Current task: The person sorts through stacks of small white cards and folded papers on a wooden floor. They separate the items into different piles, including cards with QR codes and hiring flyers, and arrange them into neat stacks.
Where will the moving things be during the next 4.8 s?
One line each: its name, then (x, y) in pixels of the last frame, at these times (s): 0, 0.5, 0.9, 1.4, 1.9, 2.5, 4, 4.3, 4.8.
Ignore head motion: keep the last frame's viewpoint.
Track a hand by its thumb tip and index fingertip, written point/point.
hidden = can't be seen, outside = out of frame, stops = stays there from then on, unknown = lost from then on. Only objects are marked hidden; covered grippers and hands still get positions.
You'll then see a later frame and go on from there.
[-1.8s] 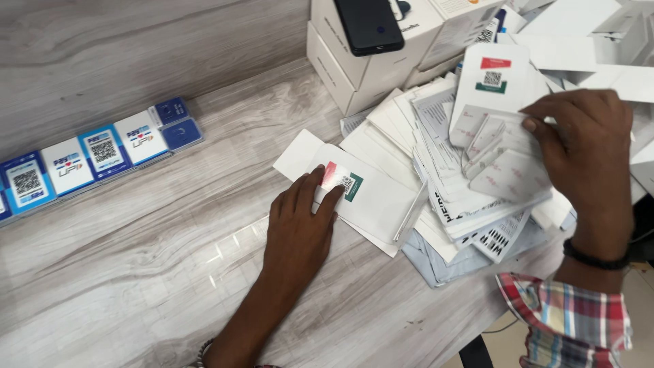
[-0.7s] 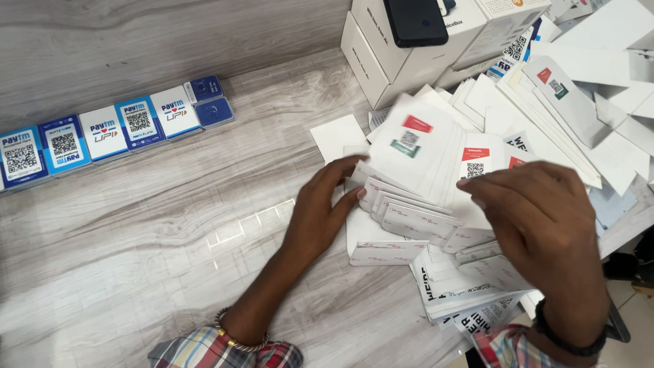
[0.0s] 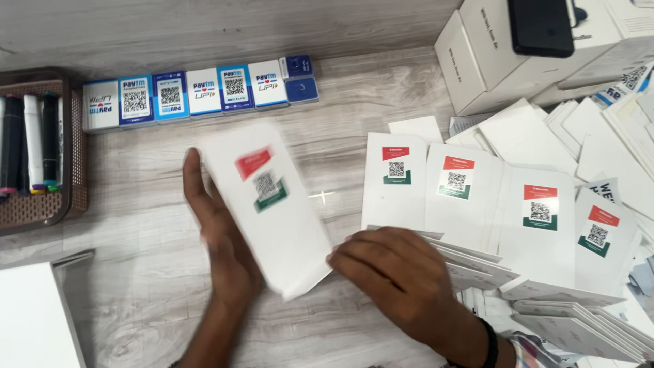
stack of folded white QR cards: (271, 210) (246, 227) (262, 245) (252, 241) (242, 248) (253, 244) (265, 249) (260, 247) (259, 245)
folded white QR card: (394, 184) (360, 177) (261, 237) (248, 239) hidden hidden hidden hidden hidden
folded white QR card: hidden hidden (430, 206) (416, 207) (224, 253) (244, 245) hidden hidden hidden
folded white QR card: hidden hidden hidden hidden (410, 231) (428, 219) (350, 165) (232, 254) (249, 247)
folded white QR card: hidden hidden hidden hidden hidden hidden (361, 248) (361, 248) (402, 220)
left hand: (214, 226)/(202, 164) (181, 200)/(248, 161) (186, 208)/(257, 167) (163, 207)/(225, 158) (176, 205)/(249, 159) (173, 200)/(234, 160) (186, 201)/(239, 161) (175, 205)/(243, 159) (196, 194)/(237, 157)
right hand: (348, 276)/(339, 257) (381, 245)/(378, 225) (312, 321)/(286, 278) (425, 262)/(432, 249) outside/(263, 328) (460, 264)/(466, 244) (417, 244)/(415, 229) (333, 299)/(312, 276) (457, 285)/(453, 259)

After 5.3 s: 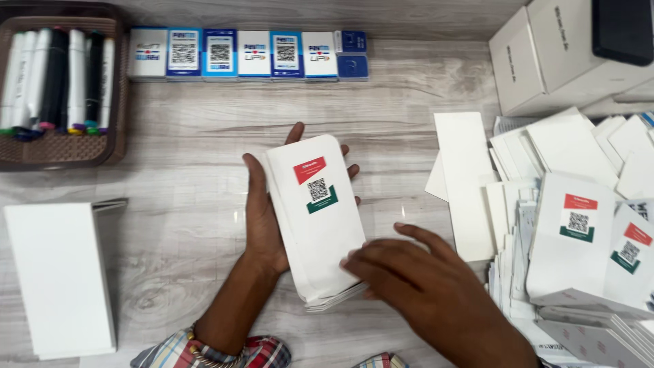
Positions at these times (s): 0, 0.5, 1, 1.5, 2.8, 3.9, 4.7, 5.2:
bunch of folded white QR cards: (572, 243) (572, 243) (548, 164) hidden hidden hidden hidden hidden
bunch of folded white QR cards: (625, 261) (625, 261) (625, 261) (625, 261) (458, 174) (458, 182) stops
folded white QR card: hidden hidden hidden hidden hidden (460, 174) (451, 124) (307, 220)
left hand: (244, 159)/(302, 126) (257, 159)/(301, 129) (250, 160)/(311, 132) (238, 165)/(314, 130) (240, 163)/(299, 128) (237, 170)/(297, 129) (257, 166)/(302, 134) (216, 171)/(297, 129)
right hand: (375, 288)/(356, 262) (549, 301)/(574, 261) (531, 264)/(535, 250) (471, 297)/(484, 252) (505, 227)/(511, 182) (364, 302)/(345, 290) (477, 207)/(479, 186) (440, 237)/(441, 201)

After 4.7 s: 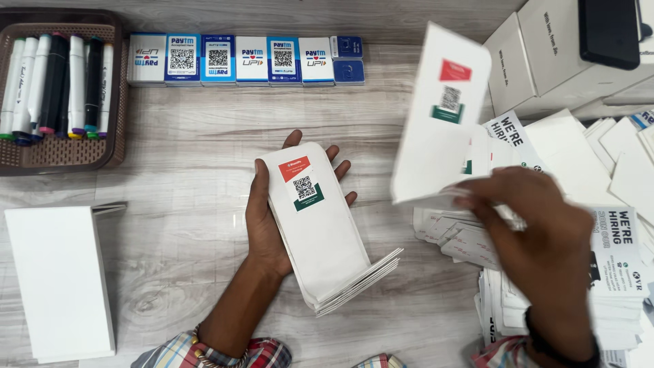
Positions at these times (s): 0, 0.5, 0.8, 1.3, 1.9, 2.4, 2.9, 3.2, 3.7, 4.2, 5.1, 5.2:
stack of folded white QR cards: (315, 223) (306, 220) (310, 220) (311, 224) (312, 220) (312, 219) (307, 220) (300, 216) (310, 216) (305, 215) stops
folded white QR card: (441, 121) (304, 218) (311, 218) hidden hidden hidden hidden hidden hidden hidden hidden hidden
folded white QR card: hidden (452, 169) (451, 173) (374, 138) (310, 215) (314, 216) hidden hidden hidden hidden hidden hidden
folded white QR card: hidden hidden hidden (440, 172) (442, 177) (438, 123) (304, 216) (300, 213) hidden hidden hidden hidden
folded white QR card: hidden hidden hidden hidden hidden hidden (447, 183) (446, 182) (450, 108) (299, 208) hidden hidden
folded white QR card: hidden hidden hidden hidden hidden hidden hidden hidden hidden (451, 191) (395, 122) (306, 207)
left hand: (255, 164)/(299, 134) (215, 171)/(293, 129) (253, 160)/(291, 130) (232, 164)/(300, 129) (251, 163)/(294, 130) (259, 167)/(290, 130) (230, 166)/(287, 129) (229, 164)/(275, 122) (234, 164)/(285, 128) (254, 168)/(276, 121) (222, 168)/(277, 127) (206, 168)/(272, 123)
right hand: (469, 200)/(470, 180) (434, 231)/(434, 197) (446, 225)/(456, 212) (388, 250)/(382, 230) (451, 237)/(457, 219) (473, 213)/(475, 191) (433, 265)/(426, 218) (467, 245)/(477, 227) (471, 207)/(465, 196) (444, 256)/(438, 210) (410, 243)/(404, 221) (367, 282)/(351, 247)

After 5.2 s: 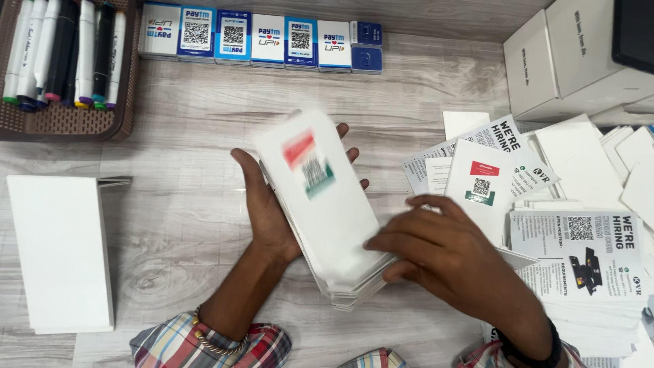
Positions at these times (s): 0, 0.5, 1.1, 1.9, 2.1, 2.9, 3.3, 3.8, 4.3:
stack of folded white QR cards: (322, 210) (325, 206) (322, 207) (332, 212) (326, 220) (249, 105) (244, 86) (222, 94) (215, 87)
bunch of folded white QR cards: (478, 194) (478, 194) (475, 145) hidden hidden hidden hidden hidden hidden
left hand: (228, 152)/(296, 111) (272, 146)/(300, 119) (243, 150)/(299, 117) (261, 148)/(298, 121) (246, 142)/(288, 126) (174, 120)/(176, 121) (269, 151)/(229, 83) (213, 122)/(221, 90) (203, 116)/(208, 93)
right hand: (383, 279)/(369, 243) (481, 271)/(482, 233) (522, 228)/(535, 210) (357, 307)/(366, 277) (363, 305)/(395, 258) (312, 72)/(296, 104) (300, 63)/(308, 71) (261, 164)/(252, 37) (249, 146)/(248, 23)

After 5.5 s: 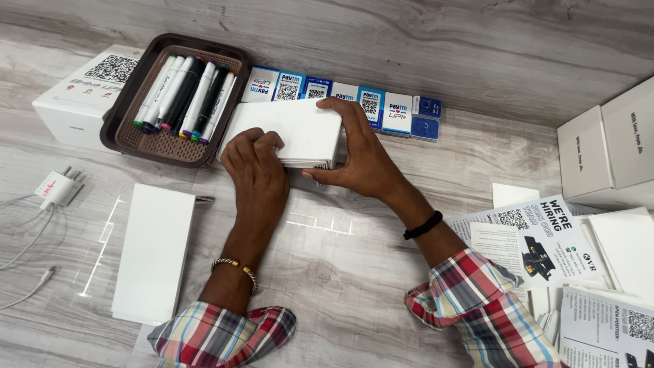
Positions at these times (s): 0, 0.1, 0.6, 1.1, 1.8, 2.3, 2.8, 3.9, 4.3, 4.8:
stack of folded white QR cards: (286, 133) (286, 134) (279, 130) (320, 140) stops
bunch of hiring flyers: (613, 332) (613, 332) (613, 332) outside outside outside (619, 304) outside outside outside
hiring flyer: hidden hidden hidden hidden hidden hidden outside (562, 231) (558, 262) (537, 295)
left hand: (268, 155)/(276, 141) (267, 153)/(276, 140) (270, 163)/(269, 140) (500, 351)/(538, 301) (613, 316)/(628, 255) (575, 299)/(594, 286) (517, 277)/(520, 262) (531, 270)/(509, 253) (534, 295)/(535, 271) (535, 304)/(543, 291)
right hand: (304, 181)/(319, 106) (304, 182)/(323, 99) (305, 330)/(315, 249) outside outside outside (594, 305)/(561, 270) outside/(651, 278) outside/(629, 283) (618, 324)/(624, 289)

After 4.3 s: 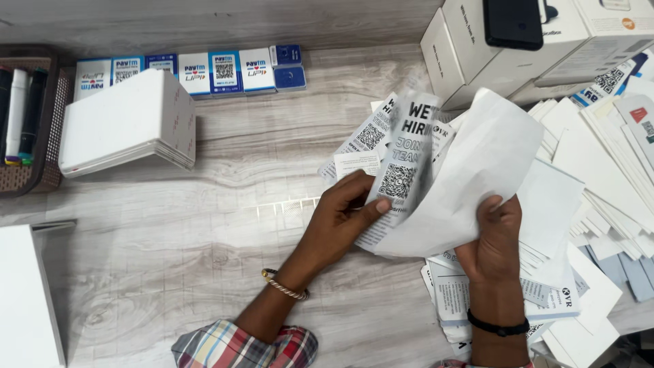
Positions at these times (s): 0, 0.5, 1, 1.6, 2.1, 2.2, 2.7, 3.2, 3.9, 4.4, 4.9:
bunch of hiring flyers: (470, 179) (457, 201) (461, 219) (489, 177) (538, 189) (537, 191) (537, 192) (539, 208) (485, 174) (600, 246) (569, 245)
hiring flyer: (404, 169) (395, 206) hidden hidden hidden hidden hidden hidden hidden hidden hidden
hiring flyer: (368, 141) (368, 141) (368, 141) (393, 179) hidden hidden hidden hidden hidden hidden hidden
hiring flyer: hidden hidden hidden hidden (396, 144) (398, 148) (396, 153) (390, 153) (455, 169) hidden hidden
hiring flyer: hidden hidden hidden hidden (484, 160) (484, 160) (484, 160) (484, 160) (499, 172) (509, 179) (439, 141)
small printed white leaflet: (356, 166) (356, 166) (356, 166) (361, 175) (367, 184) (368, 184) (385, 257) stops
left hand: (391, 207)/(395, 184) (387, 215)/(401, 200) (391, 229)/(348, 137) (353, 179)/(349, 153) (382, 206)/(355, 151) (379, 209)/(362, 162) (392, 179)/(354, 131) (373, 168)/(360, 108) (410, 153)/(418, 111) (471, 220)/(488, 190) (415, 159)/(404, 159)
right hand: (493, 197)/(479, 167) (466, 208)/(472, 174) (521, 195)/(514, 171) (504, 181)/(508, 157) (541, 192)/(539, 176) (539, 193)/(538, 185) (537, 196)/(541, 189) (538, 192)/(530, 181) (515, 182)/(507, 160) (609, 210)/(608, 181) (592, 217)/(583, 208)

